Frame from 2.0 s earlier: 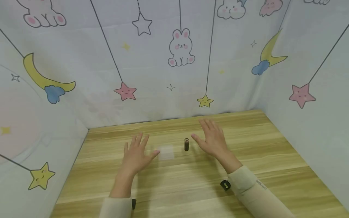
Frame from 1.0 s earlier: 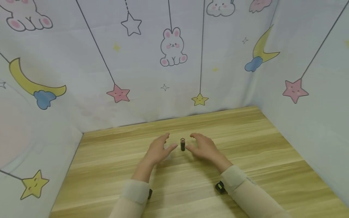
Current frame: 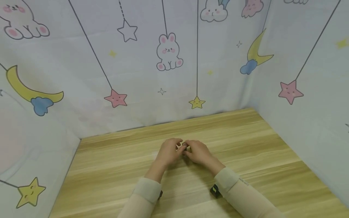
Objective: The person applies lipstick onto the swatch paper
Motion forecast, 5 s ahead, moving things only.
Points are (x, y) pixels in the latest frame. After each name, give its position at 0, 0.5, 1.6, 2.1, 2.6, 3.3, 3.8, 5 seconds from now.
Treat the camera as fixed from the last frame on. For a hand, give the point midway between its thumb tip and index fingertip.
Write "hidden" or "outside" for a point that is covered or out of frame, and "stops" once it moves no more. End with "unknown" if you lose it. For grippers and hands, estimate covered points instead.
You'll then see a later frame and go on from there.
black lipstick tube: (186, 149) (184, 147) (177, 126) (175, 124) (173, 122) (183, 115) (185, 117) (176, 124)
clear and black lipstick cap: (183, 145) (180, 143) (166, 126) (164, 125) (152, 125) (132, 136) (132, 157) hidden
left hand: (182, 143) (178, 142) (163, 126) (160, 126) (148, 126) (129, 131) (133, 155) (160, 132)
right hand: (179, 149) (177, 145) (170, 126) (168, 126) (171, 123) (180, 117) (181, 118) (173, 124)

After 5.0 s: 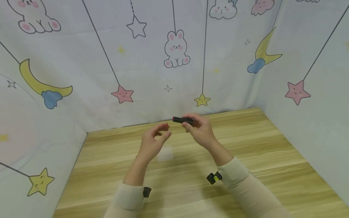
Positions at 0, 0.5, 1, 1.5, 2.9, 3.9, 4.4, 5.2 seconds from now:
black lipstick tube: (183, 121) (182, 122) (179, 121) (176, 122) (184, 123) (182, 125) (169, 146) (170, 147)
left hand: (166, 128) (175, 120) (174, 121) (173, 121) (156, 146) (157, 153) stops
right hand: (179, 121) (177, 122) (177, 122) (176, 122) (181, 123) (180, 125) (165, 144) (165, 147)

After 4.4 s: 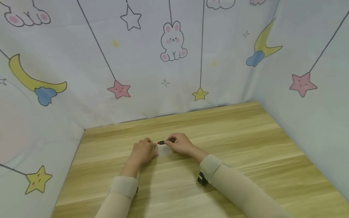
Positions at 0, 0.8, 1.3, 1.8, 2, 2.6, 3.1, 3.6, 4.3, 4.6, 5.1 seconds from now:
black lipstick tube: (167, 142) (168, 143) (168, 146) (167, 143) (170, 134) (174, 118) (169, 117) (168, 117) (170, 118) (172, 117) (172, 117)
left hand: (155, 148) (155, 148) (155, 148) (155, 146) (155, 138) (161, 122) (167, 114) (167, 116) (164, 117) (155, 121) (150, 130)
right hand: (163, 140) (163, 143) (163, 147) (165, 143) (168, 134) (173, 119) (168, 118) (166, 117) (166, 119) (169, 118) (169, 117)

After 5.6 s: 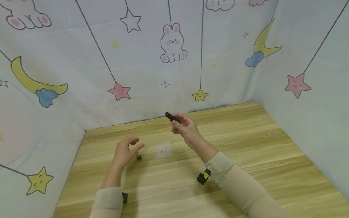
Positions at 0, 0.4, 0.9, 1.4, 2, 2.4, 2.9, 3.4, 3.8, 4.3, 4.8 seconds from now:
clear and black lipstick cap: (139, 156) (139, 156) (137, 155) (139, 150) (146, 133) (149, 122) (153, 111) (159, 111) (164, 115) (168, 118) (167, 118)
left hand: (140, 141) (137, 147) (138, 153) (140, 145) (145, 130) (147, 119) (150, 108) (156, 107) (162, 112) (165, 114) (165, 116)

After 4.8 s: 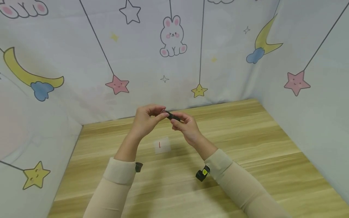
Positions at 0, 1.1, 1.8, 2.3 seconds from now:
black lipstick tube: (174, 117) (176, 122) (177, 137) hidden
clear and black lipstick cap: (167, 113) (176, 115) (177, 132) hidden
left hand: (165, 112) (176, 116) (177, 132) unknown
right hand: (168, 117) (169, 122) (173, 139) unknown

